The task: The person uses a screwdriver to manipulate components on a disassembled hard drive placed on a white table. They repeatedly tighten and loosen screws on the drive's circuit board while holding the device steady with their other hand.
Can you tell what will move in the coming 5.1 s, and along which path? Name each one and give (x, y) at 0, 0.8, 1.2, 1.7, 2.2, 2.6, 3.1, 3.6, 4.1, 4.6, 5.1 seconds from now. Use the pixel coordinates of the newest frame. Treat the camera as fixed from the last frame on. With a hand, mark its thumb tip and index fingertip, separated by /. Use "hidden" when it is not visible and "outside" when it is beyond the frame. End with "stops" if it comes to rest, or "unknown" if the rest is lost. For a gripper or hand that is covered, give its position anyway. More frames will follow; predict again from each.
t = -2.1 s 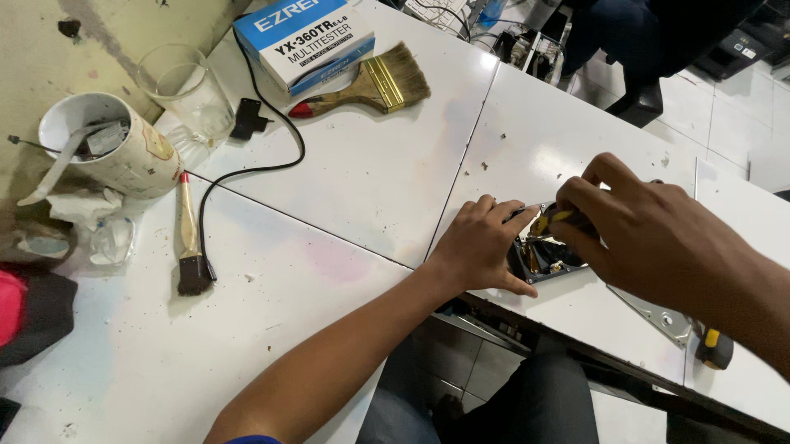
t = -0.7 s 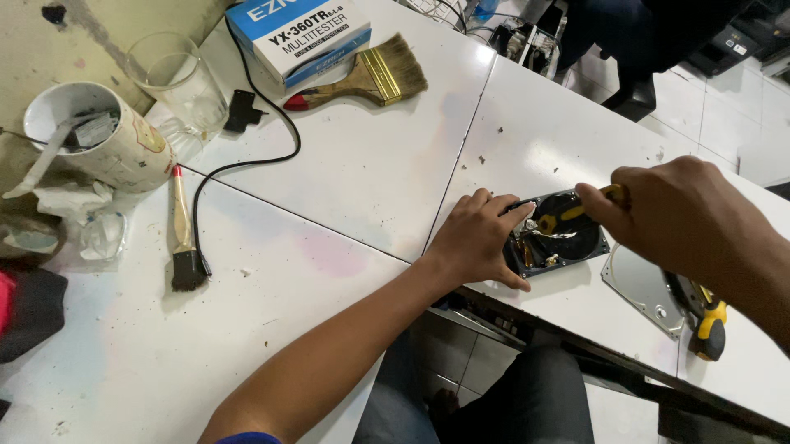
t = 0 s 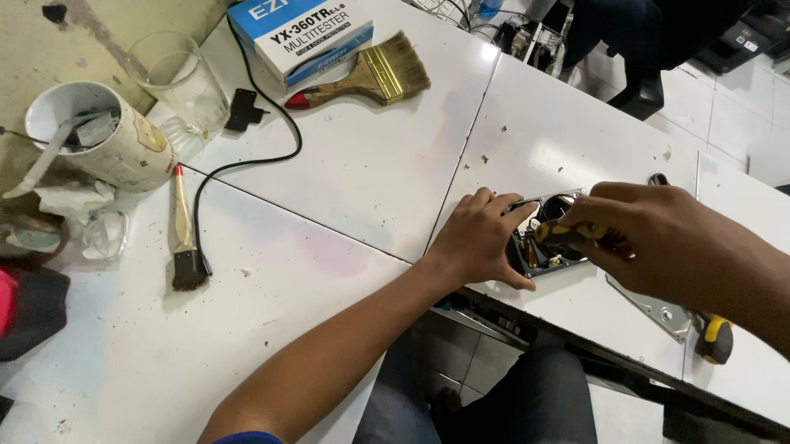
black and yellow folding screwdriver set: (583, 233) (586, 219) (560, 208) (588, 214) (584, 211) (573, 211) (658, 205) (656, 219) (623, 199) (611, 223) (640, 230)
open hard drive: (552, 237) (553, 235) (554, 236) (556, 234) (555, 233) (552, 235) (558, 227) (562, 227) (578, 245) stops
left hand: (531, 291)/(533, 204) (530, 292)/(537, 188) (530, 291)/(537, 191) (529, 290)/(536, 194) (530, 289)/(537, 195) (533, 288)/(538, 196) (526, 288)/(521, 229) (525, 284)/(520, 227) (539, 228)/(516, 191) (469, 177)/(475, 170) (490, 201)/(493, 189)
right hand: (576, 251)/(562, 231) (592, 247)/(588, 205) (571, 199)/(569, 173) (616, 226)/(592, 199) (565, 219)/(585, 179) (603, 224)/(571, 205) (645, 225)/(649, 184) (642, 238)/(643, 205) (616, 200)/(633, 193) (609, 225)/(626, 222) (642, 237)/(658, 239)

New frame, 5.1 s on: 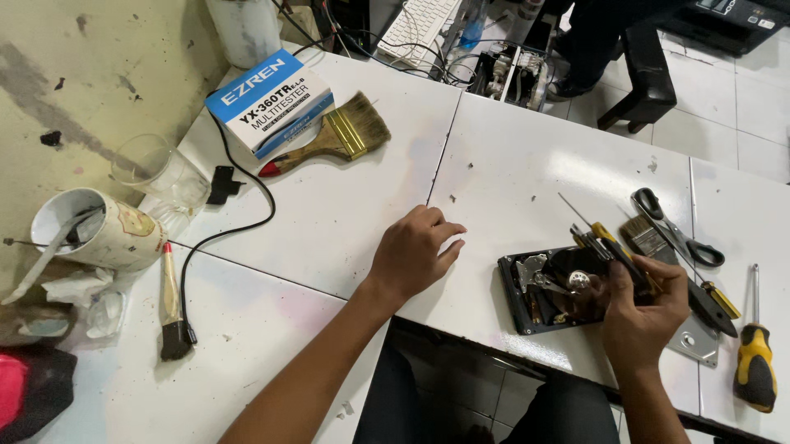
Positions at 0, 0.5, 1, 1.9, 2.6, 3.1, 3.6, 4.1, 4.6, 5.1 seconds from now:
black and yellow folding screwdriver set: (617, 257) (624, 258) (622, 259) (618, 260) (603, 249) (595, 251) (587, 254) (615, 280) (629, 291) (641, 288)
left hand: (458, 242)/(460, 231) (460, 226)/(460, 215) (525, 192)/(521, 190) (528, 212)/(521, 206) (508, 216)/(501, 211) (446, 211)/(452, 201) (451, 219)/(456, 211) (499, 231)/(520, 203) (512, 245)/(535, 220) (487, 255)/(541, 232)
right hand: (620, 264)/(637, 265) (622, 264)/(642, 268) (616, 264)/(634, 266) (617, 265)/(634, 263) (605, 257)/(625, 249) unknown

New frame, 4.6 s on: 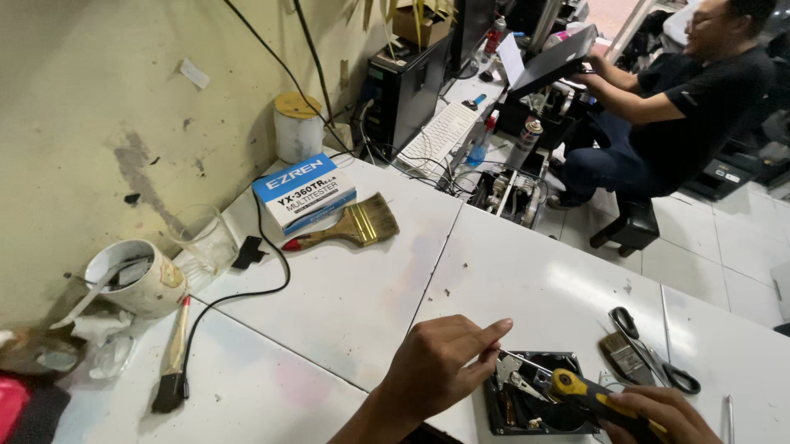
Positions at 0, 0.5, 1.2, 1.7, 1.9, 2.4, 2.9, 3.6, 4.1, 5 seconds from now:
black and yellow folding screwdriver set: (605, 406) (606, 400) (607, 417) (649, 433) outside outside outside (622, 442) (616, 441) (603, 438)
tiny screw: hidden hidden hidden (505, 354) (511, 361) (521, 369) (520, 368) (511, 365) stops
left hand: (492, 343)/(510, 323) (471, 350)/(518, 335) (484, 361)/(514, 330) (498, 357)/(502, 327) (498, 359)/(503, 310) (510, 374)/(515, 327) (512, 370)/(516, 329) (506, 369)/(511, 333) (504, 372)/(508, 340) (505, 371)/(510, 339)
right hand: (602, 421)/(614, 391) (607, 410)/(608, 386) (591, 434)/(603, 390) outside/(639, 406) outside/(669, 427) outside/(669, 433) outside/(666, 435) outside/(631, 420) outside/(626, 420) outside/(603, 417)

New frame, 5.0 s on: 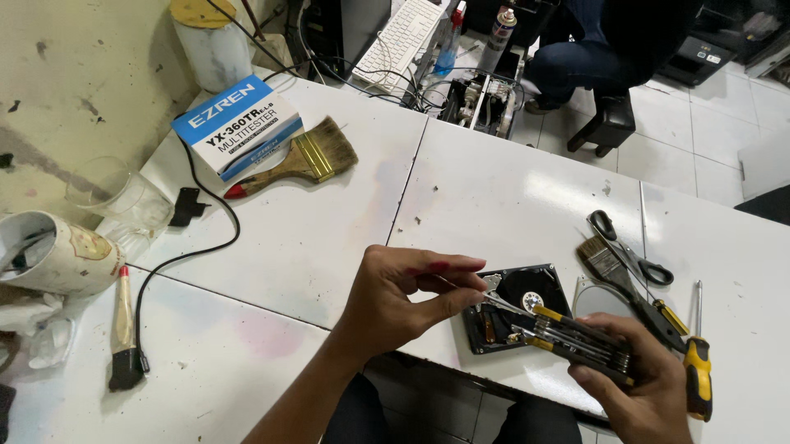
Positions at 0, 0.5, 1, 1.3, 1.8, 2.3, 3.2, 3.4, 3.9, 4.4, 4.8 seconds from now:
black and yellow folding screwdriver set: (583, 344) (576, 349) (589, 332) (587, 335) (572, 330) (574, 330) (567, 326) (568, 324) (556, 327) (544, 324) (512, 313)
tiny screw: (484, 294) (501, 321) (481, 298) (475, 285) (470, 276) (471, 279) (469, 276) (480, 286) hidden hidden hidden
left hand: (479, 301)/(483, 267) (497, 328)/(499, 289) (475, 299)/(483, 271) (472, 288)/(472, 257) (466, 282)/(464, 250) (466, 284)/(467, 253) (463, 281)/(462, 250) (476, 288)/(475, 261) (517, 324)/(517, 301) (423, 246)/(424, 223) (426, 287)/(452, 253)
right hand: (572, 365)/(582, 325) (574, 376)/(583, 328) (572, 358)/(600, 310) (565, 359)/(590, 313) (560, 354)/(574, 310) (556, 356)/(579, 309) (550, 346)/(570, 302) (549, 341)/(571, 303) (529, 345)/(554, 303) (529, 348)/(543, 304) (505, 335)/(513, 299)

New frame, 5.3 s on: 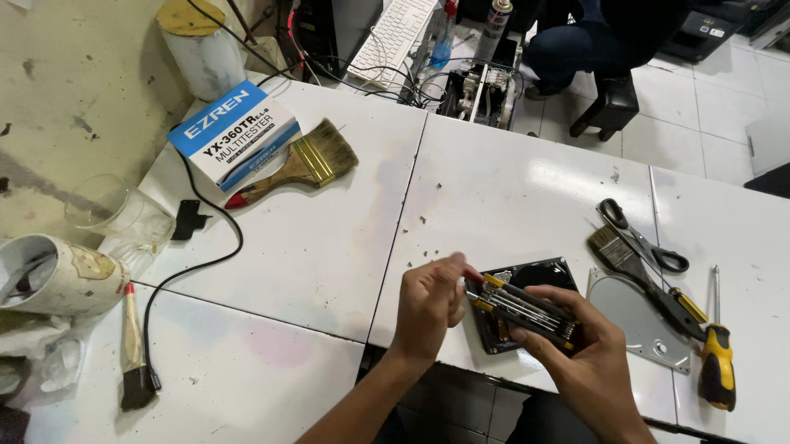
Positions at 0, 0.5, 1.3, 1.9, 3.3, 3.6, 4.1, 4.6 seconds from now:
black and yellow folding screwdriver set: (526, 311) (539, 305) (527, 322) (512, 337) (455, 263) (433, 247) (439, 259) (467, 278)
left hand: (462, 258)/(480, 285) (516, 298)/(517, 305) (523, 306)/(509, 313) (525, 308)/(466, 328) (415, 210)/(405, 256) (346, 193)/(382, 235) (458, 235)/(404, 250) (495, 288)/(481, 312)
right hand: (514, 334)/(527, 293) (545, 316)/(544, 293) (544, 334)/(531, 310) (525, 358)/(507, 323) (503, 277)/(477, 265) (481, 259)/(458, 253) (491, 269)/(471, 260) (532, 298)/(512, 282)

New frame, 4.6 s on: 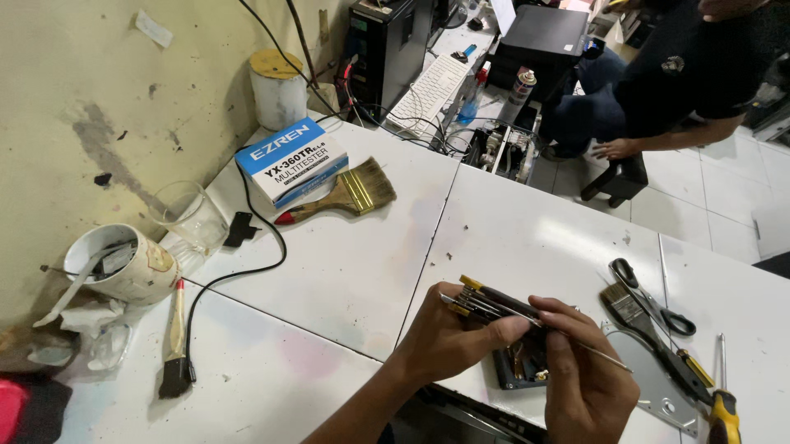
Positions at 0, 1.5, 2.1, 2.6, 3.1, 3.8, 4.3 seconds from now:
black and yellow folding screwdriver set: (500, 311) (487, 302) (483, 310) (485, 301) (564, 301) (485, 319) (547, 300)
left hand: (526, 321)/(511, 342) (490, 304)/(465, 311) (481, 314)/(450, 315) (489, 304)/(463, 318) (471, 268)/(501, 286) (442, 262)/(472, 256) (502, 310)/(505, 294)
right hand: (557, 334)/(540, 318) (605, 324)/(563, 307) (594, 355)/(593, 347) (578, 341)/(591, 320) (537, 311)/(540, 283) (465, 320)/(467, 301) (510, 298)/(522, 288)

